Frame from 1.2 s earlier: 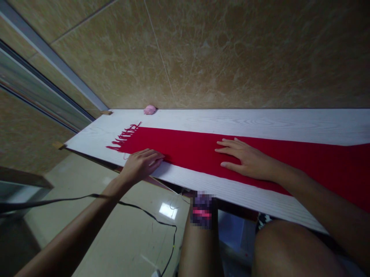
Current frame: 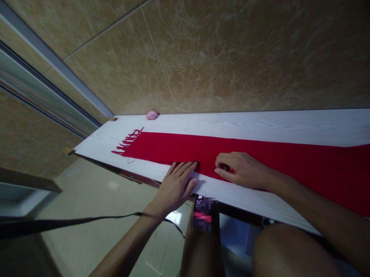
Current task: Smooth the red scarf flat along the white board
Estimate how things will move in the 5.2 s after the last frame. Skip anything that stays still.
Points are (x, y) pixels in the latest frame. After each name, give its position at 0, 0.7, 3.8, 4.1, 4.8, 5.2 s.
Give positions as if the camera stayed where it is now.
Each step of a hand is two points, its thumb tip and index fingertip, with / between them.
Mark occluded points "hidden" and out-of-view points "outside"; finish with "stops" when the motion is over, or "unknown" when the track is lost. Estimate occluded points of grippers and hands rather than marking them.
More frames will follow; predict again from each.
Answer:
red fringed scarf: (246, 160) (246, 160) (230, 158) stops
left hand: (195, 178)/(199, 164) (198, 182)/(198, 175) (114, 129)/(137, 140) unknown
right hand: (216, 170)/(220, 172) (216, 164)/(213, 165) (214, 174)/(210, 152) stops

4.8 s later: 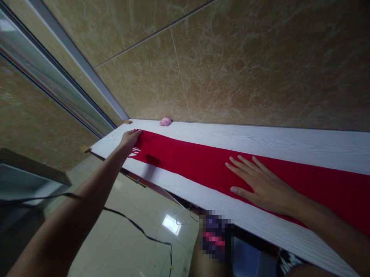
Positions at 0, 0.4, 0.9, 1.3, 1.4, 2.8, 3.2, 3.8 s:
red fringed scarf: (249, 176) (248, 175) (247, 176) (247, 176) (246, 176) hidden (256, 175) (256, 175)
left hand: (142, 131)/(141, 133) (145, 138)/(145, 142) (147, 141)/(146, 146) stops

